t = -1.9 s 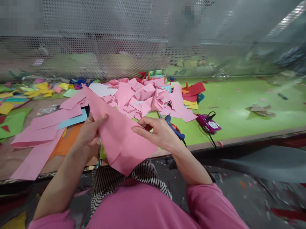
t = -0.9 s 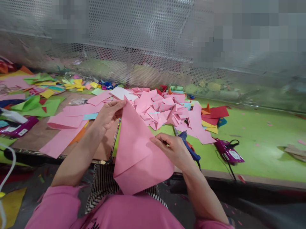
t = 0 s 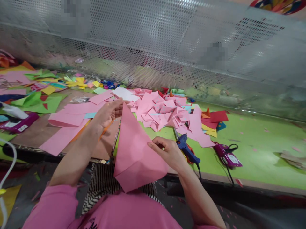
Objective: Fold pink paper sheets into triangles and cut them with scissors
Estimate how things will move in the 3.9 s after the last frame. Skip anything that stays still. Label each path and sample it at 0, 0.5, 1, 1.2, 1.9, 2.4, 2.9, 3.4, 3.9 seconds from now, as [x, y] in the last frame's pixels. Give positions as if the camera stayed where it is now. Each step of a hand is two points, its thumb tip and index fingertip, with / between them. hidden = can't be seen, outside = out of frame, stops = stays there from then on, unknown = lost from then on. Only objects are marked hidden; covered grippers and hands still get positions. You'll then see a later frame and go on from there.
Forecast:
folded pink paper sheet: [135, 155] [134, 156] [133, 164] [136, 164] [141, 164] [141, 163] [142, 164] [141, 162] [140, 162]
left hand: [124, 97]/[126, 102] [133, 107]/[129, 109] [149, 127]/[141, 118] [148, 129]/[142, 119] [152, 136]/[147, 138] [149, 135]/[144, 136] [148, 132]/[145, 135] stops
right hand: [148, 142]/[155, 151] [145, 141]/[149, 149] [146, 122]/[147, 125] [145, 125]/[146, 128] [148, 124]/[149, 130] [151, 124]/[146, 129] [150, 127]/[147, 131] [155, 123]/[150, 128] [154, 124]/[150, 131]

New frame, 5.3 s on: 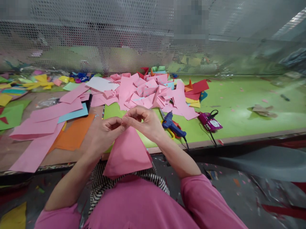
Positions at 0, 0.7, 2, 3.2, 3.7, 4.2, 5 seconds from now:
folded pink paper sheet: [128, 154] [129, 153] [132, 147] [134, 147] [132, 147] [138, 136] [143, 125]
left hand: [130, 123]/[127, 126] [133, 126]/[127, 130] [125, 123]/[124, 122] [119, 117]/[117, 121] [121, 122]/[118, 126] [125, 126]/[122, 129] [130, 136]/[124, 139]
right hand: [119, 117]/[125, 120] [134, 96]/[132, 105] [126, 134]/[136, 136] [128, 129]/[136, 133] [129, 124]/[138, 128] [136, 114]/[144, 120] [151, 102]/[159, 109]

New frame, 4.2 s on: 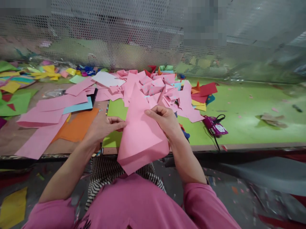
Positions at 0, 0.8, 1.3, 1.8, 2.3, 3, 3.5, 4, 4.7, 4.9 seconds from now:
folded pink paper sheet: [142, 134] [148, 123] [141, 120] [138, 118] [137, 119] [136, 119] [137, 137] [130, 148] [133, 140] [134, 139]
left hand: [129, 123]/[126, 125] [133, 133]/[127, 136] [129, 128]/[127, 128] [124, 124]/[119, 124] [122, 129]/[117, 127] [121, 130]/[116, 131] [128, 119]/[126, 121] [115, 110]/[114, 112] [121, 128]/[120, 115] [122, 133]/[120, 114]
right hand: [142, 111]/[149, 118] [158, 101]/[165, 109] [159, 97]/[158, 112] [156, 117]/[163, 126] [155, 121]/[167, 129] [157, 123]/[167, 132] [149, 129]/[158, 135] [143, 136]/[159, 139] [137, 125]/[146, 126] [138, 125]/[146, 125]

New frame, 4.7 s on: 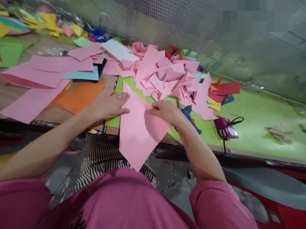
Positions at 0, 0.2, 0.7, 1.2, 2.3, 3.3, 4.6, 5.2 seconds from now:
folded pink paper sheet: [140, 126] [141, 125] [144, 117] [142, 109] [145, 110] [149, 111] [140, 103] [143, 118]
left hand: [129, 110]/[130, 96] [129, 116]/[130, 95] [132, 116]/[136, 89] [130, 115]/[134, 90] [132, 115]/[133, 90] [146, 93]/[139, 84] [117, 95]/[115, 92] [121, 102]/[121, 94]
right hand: [147, 111]/[159, 113] [148, 110]/[159, 112] [148, 105]/[148, 103] [135, 126]/[129, 124] [128, 148]/[127, 131] [127, 149]/[127, 129] [158, 102]/[165, 105] [153, 111]/[156, 110]

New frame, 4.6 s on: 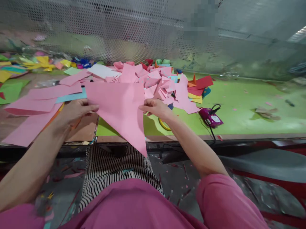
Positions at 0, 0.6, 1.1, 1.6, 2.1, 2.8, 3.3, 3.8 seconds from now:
folded pink paper sheet: [122, 109] [129, 122] [133, 130] [135, 130] [137, 131] [137, 131] [133, 129] [130, 130]
blue hot glue gun: [170, 107] [170, 107] [170, 107] [169, 116] [173, 110] [174, 110] [174, 110] hidden
left hand: [101, 107]/[100, 104] [107, 112]/[107, 105] [105, 110]/[106, 100] unknown
right hand: [136, 105]/[144, 107] [138, 115]/[141, 113] [142, 119]/[141, 122] [165, 120]/[167, 112] [167, 114]/[169, 105] [145, 123]/[143, 127] [145, 122]/[142, 125] [151, 127]/[146, 129]

